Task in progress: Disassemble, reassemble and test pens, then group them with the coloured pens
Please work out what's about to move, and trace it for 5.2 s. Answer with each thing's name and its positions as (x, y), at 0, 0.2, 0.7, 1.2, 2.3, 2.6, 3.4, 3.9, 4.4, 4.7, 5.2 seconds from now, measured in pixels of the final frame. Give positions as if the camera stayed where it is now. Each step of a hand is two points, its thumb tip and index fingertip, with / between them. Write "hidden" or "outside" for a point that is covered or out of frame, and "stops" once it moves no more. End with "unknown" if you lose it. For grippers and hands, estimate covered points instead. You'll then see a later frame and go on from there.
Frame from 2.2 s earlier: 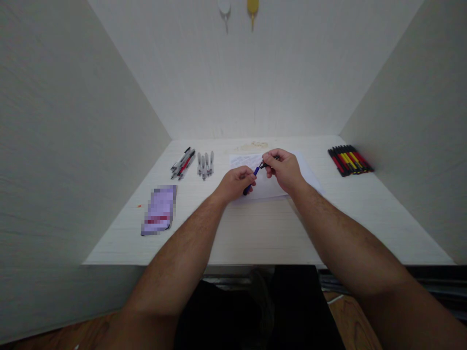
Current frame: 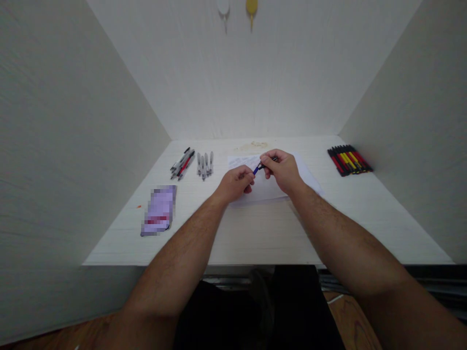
right hand: (260, 156)/(263, 160) (260, 156)/(261, 158) (260, 163)/(265, 154) (259, 163)/(263, 155) (279, 144)/(280, 146) (277, 145)/(279, 148) (264, 157)/(266, 156) (262, 159)/(265, 158) (261, 157)/(270, 162) (261, 156)/(269, 163) (264, 161)/(262, 157)

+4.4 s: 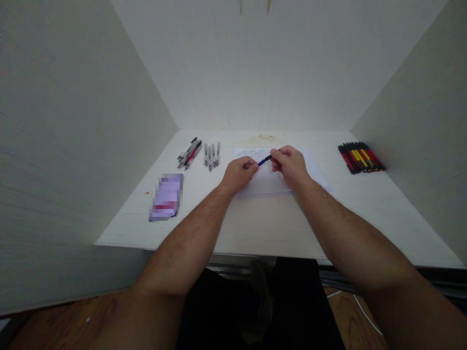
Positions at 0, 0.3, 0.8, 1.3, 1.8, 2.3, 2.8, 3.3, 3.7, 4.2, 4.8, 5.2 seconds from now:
left hand: (258, 167)/(257, 169) (258, 167)/(257, 170) (256, 165)/(257, 171) (260, 170)/(255, 169) (256, 164)/(257, 170) (260, 169)/(259, 173) (262, 169)/(262, 174) (263, 171)/(263, 175) (266, 174)/(259, 174) (262, 170)/(264, 175) (266, 173)/(260, 174) (263, 170)/(263, 175)
right hand: (270, 149)/(278, 155) (270, 148)/(278, 156) (273, 153)/(271, 149) (269, 152)/(277, 158) (271, 151)/(272, 153) (271, 152)/(275, 157) (271, 150)/(274, 155) (272, 152)/(271, 154) (270, 151)/(276, 157) (271, 151)/(269, 153) (269, 151)/(276, 159) (271, 151)/(270, 155)

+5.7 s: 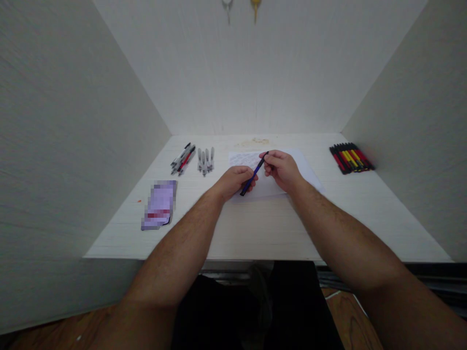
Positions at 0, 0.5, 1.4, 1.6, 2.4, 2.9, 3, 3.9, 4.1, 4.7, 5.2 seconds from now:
blue pen with black grip: (255, 173) (256, 173) (266, 157) (267, 157) (267, 157) (267, 155) (266, 156) (278, 153) (278, 154) stops
left hand: (256, 174)/(255, 179) (259, 176)/(253, 179) (254, 172)/(257, 164) (254, 173)/(257, 163) (254, 175)/(255, 166) (239, 167)/(240, 162) (238, 169)/(240, 165) (239, 175)/(245, 172) stops
right hand: (263, 157)/(262, 158) (261, 156)/(268, 162) (275, 148)/(276, 151) (275, 148)/(276, 150) (272, 147)/(273, 151) (270, 148)/(273, 148) (269, 150)/(271, 149) (265, 155)/(264, 158) (264, 159)/(264, 162) stops

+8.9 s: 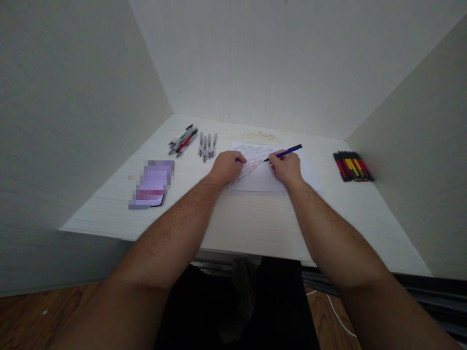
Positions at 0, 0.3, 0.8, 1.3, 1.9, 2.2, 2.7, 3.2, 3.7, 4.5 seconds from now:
blue pen with black grip: (283, 153) (280, 154) (282, 154) (283, 153) (271, 160) (271, 159) (273, 151) stops
left hand: (240, 165)/(246, 163) (240, 166)/(246, 163) (240, 165)/(246, 163) (240, 165)/(246, 163) (240, 164)/(246, 163) (243, 159)/(247, 158) (251, 163)/(255, 158) (253, 162)/(252, 157) (256, 163)/(252, 159) (252, 160)/(252, 156)
right hand: (272, 156)/(269, 159) (268, 158)/(266, 161) (270, 157)/(268, 159) (272, 156)/(269, 158) (277, 153)/(271, 147) (274, 149)/(279, 149) (286, 142)/(287, 145) stops

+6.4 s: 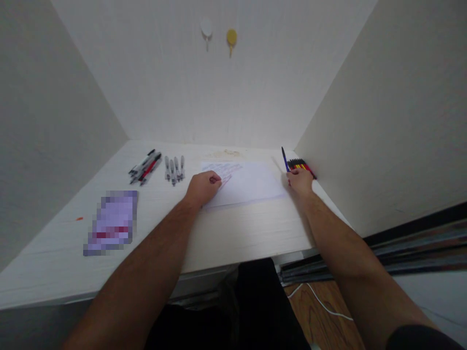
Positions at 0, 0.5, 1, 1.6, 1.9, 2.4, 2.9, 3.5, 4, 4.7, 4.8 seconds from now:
blue pen with black grip: (287, 165) (296, 167) (295, 170) stops
left hand: (219, 183)/(221, 182) (220, 183)/(221, 182) (220, 183)/(220, 182) (219, 183)/(220, 182) (220, 183)/(220, 182) (220, 182)/(220, 183) (220, 183)/(220, 182) (219, 187)/(220, 185) (199, 174)/(201, 173) (146, 177)/(141, 178) (146, 177)/(140, 177)
right hand: (285, 174)/(284, 175) (301, 175)/(301, 176) (302, 176)/(302, 175) (300, 175)/(303, 176) (297, 178)/(302, 176) (297, 176)/(301, 176) (252, 174)/(252, 175) (247, 176)/(246, 178) stops

